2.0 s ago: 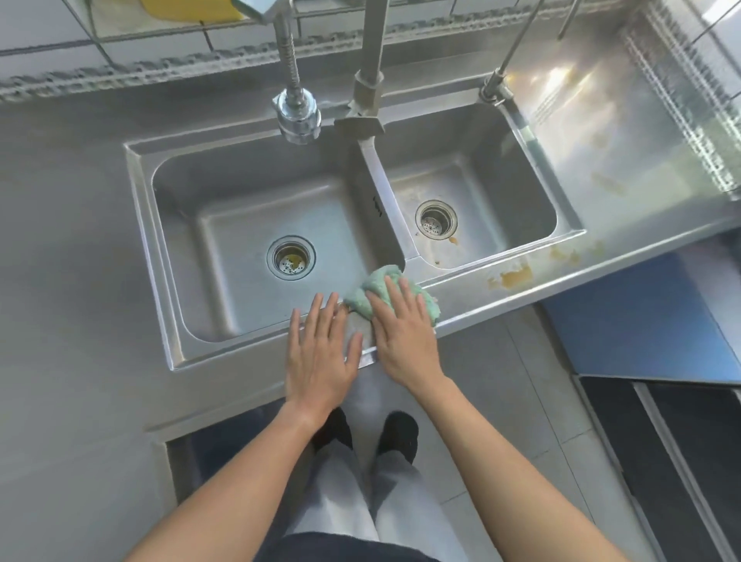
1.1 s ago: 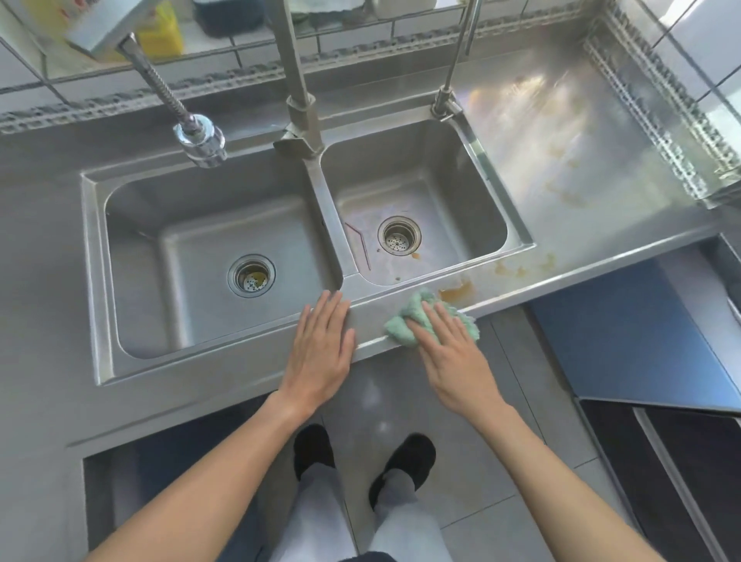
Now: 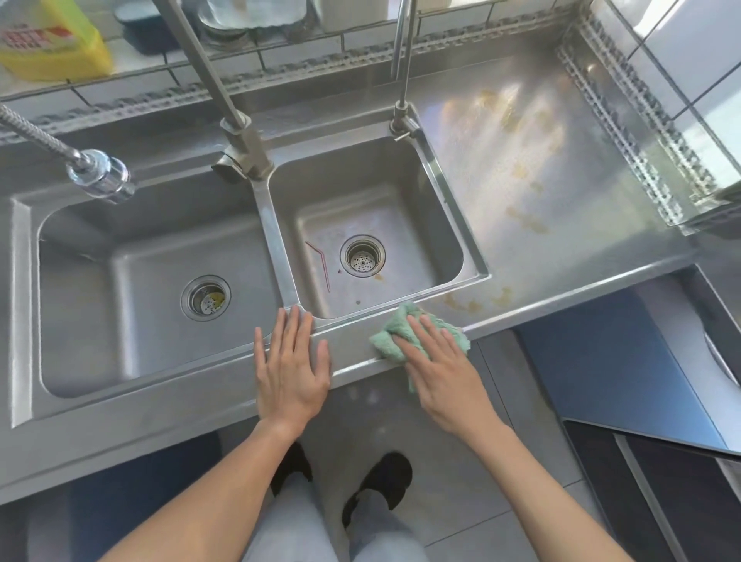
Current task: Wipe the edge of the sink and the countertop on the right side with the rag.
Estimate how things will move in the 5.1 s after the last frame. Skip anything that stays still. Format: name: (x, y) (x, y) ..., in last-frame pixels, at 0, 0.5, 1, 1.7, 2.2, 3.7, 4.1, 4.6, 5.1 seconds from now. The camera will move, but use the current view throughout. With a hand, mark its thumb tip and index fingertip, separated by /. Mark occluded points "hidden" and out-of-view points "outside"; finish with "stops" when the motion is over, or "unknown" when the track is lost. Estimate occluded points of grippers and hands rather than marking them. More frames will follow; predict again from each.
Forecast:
green rag: (417, 334) (408, 343) (451, 302) (500, 314) (508, 284) (576, 205) (521, 207) (526, 157) (562, 120)
left hand: (321, 340)/(304, 312) (318, 341)/(301, 311) (411, 305)/(405, 278) (419, 305)/(411, 285) (433, 294)/(417, 271) (494, 251)/(459, 236) (471, 209)/(446, 194) (480, 186)/(442, 175) (479, 188)/(442, 176)
right hand: (413, 363)/(399, 333) (405, 374)/(388, 341) (437, 323)/(431, 293) (492, 336)/(482, 304) (502, 307)/(489, 277) (573, 222)/(557, 200) (521, 228)/(500, 209) (519, 172)/(511, 150) (553, 130)/(548, 112)

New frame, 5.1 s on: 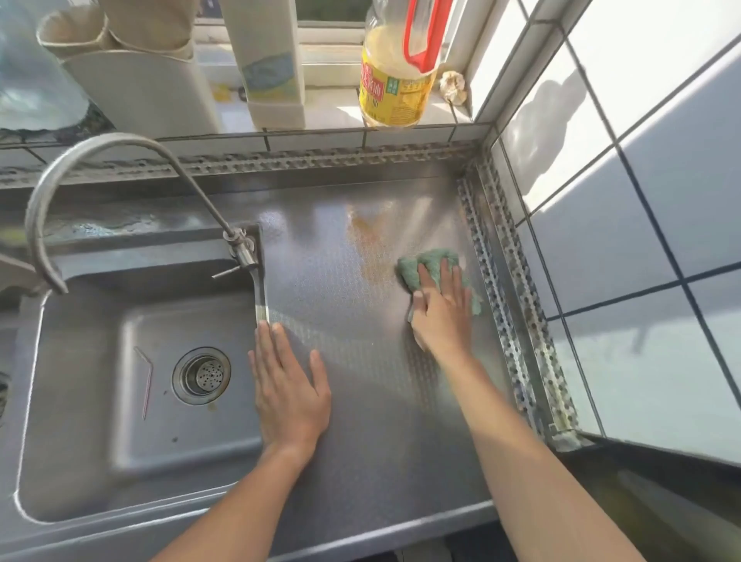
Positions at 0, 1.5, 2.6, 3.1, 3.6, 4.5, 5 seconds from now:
green rag: (435, 279) (333, 267) (452, 362) (377, 494) outside outside outside
left hand: (309, 355)/(270, 329) (310, 355)/(271, 328) (311, 354)/(273, 327) (307, 403)/(300, 363) outside (595, 557)/(605, 536) (600, 526)/(603, 480)
right hand: (420, 290)/(424, 263) (327, 295)/(312, 269) (436, 383)/(441, 349) (400, 539)/(378, 487) outside outside outside

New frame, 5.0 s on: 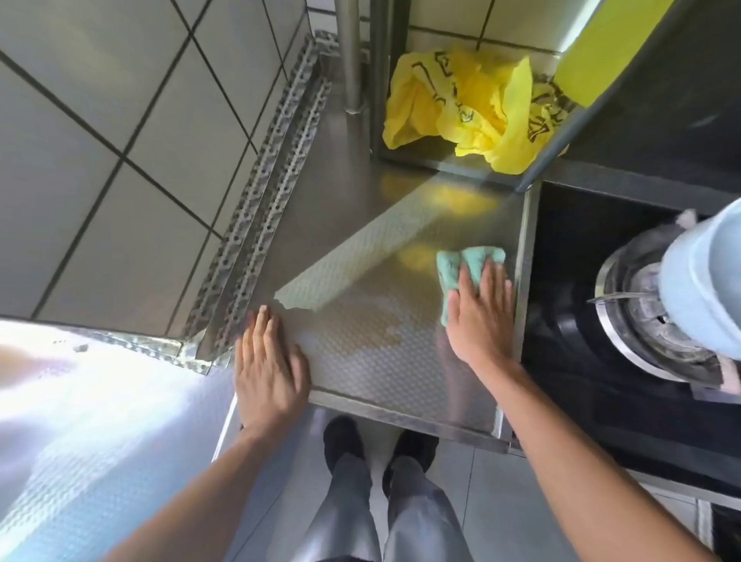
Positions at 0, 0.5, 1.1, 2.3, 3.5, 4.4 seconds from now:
green rag: (468, 275) (472, 296) (422, 322) (315, 344) (376, 240) (433, 236)
left hand: (290, 350)/(270, 321) (290, 351)/(270, 321) (290, 353)/(272, 321) (270, 362)/(261, 334) (323, 302)/(308, 273) (325, 304)/(308, 272)
right hand: (455, 292)/(468, 268) (473, 314)/(477, 285) (429, 346)/(426, 313) (330, 373)/(316, 339) (373, 268)/(376, 240) (434, 257)/(435, 228)

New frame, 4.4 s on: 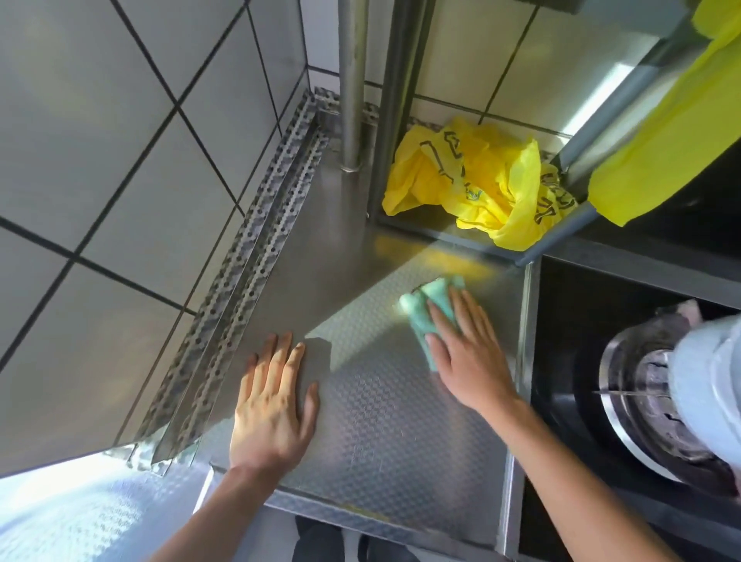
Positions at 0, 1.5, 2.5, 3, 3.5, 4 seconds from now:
green rag: (432, 311) (442, 287) (333, 379) (467, 530) outside outside
left hand: (310, 385)/(293, 346) (311, 384)/(295, 345) (267, 450)/(263, 405) outside outside outside
right hand: (432, 334)/(434, 301) (425, 308)/(439, 282) (342, 423)/(336, 380) (472, 547)/(451, 504) outside outside

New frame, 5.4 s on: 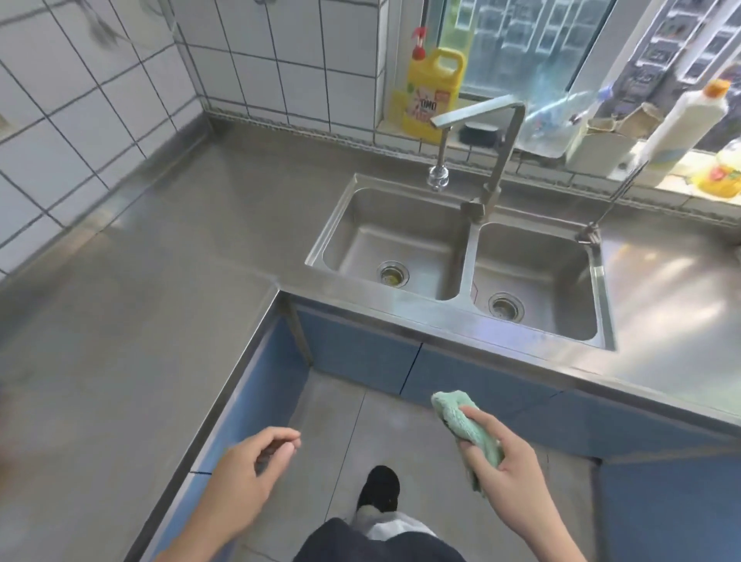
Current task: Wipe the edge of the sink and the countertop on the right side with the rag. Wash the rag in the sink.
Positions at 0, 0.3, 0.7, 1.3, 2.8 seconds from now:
green rag: (467, 429) (467, 335) (458, 259) (418, 217) (425, 229)
left hand: (287, 452)/(299, 446) (322, 362)/(333, 356) (347, 280)/(356, 276) (413, 219)/(414, 215) (422, 212)/(425, 223)
right hand: (464, 448)/(457, 417) (471, 353)/(458, 324) (456, 272)/(450, 252) (420, 209)/(410, 206) (452, 203)/(464, 216)

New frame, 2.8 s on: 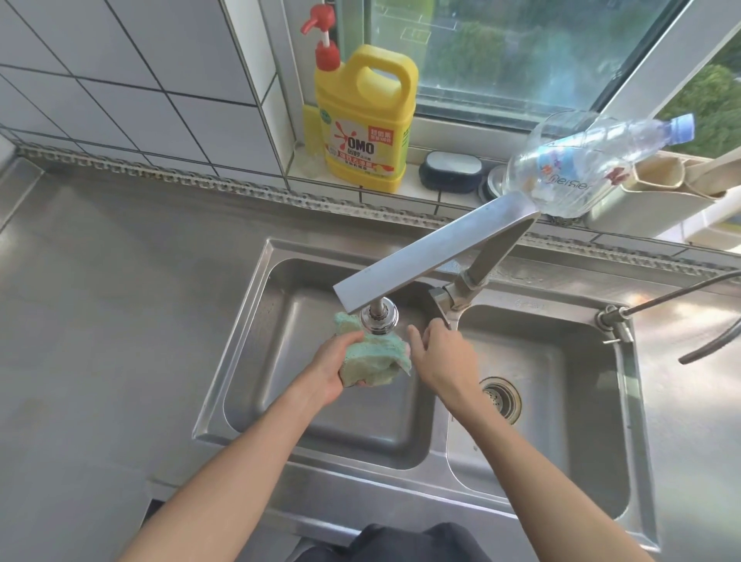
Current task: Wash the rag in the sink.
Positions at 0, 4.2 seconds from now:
left hand: (366, 333)/(375, 337) (364, 349)/(374, 345)
right hand: (411, 325)/(432, 342) (368, 331)/(374, 335)

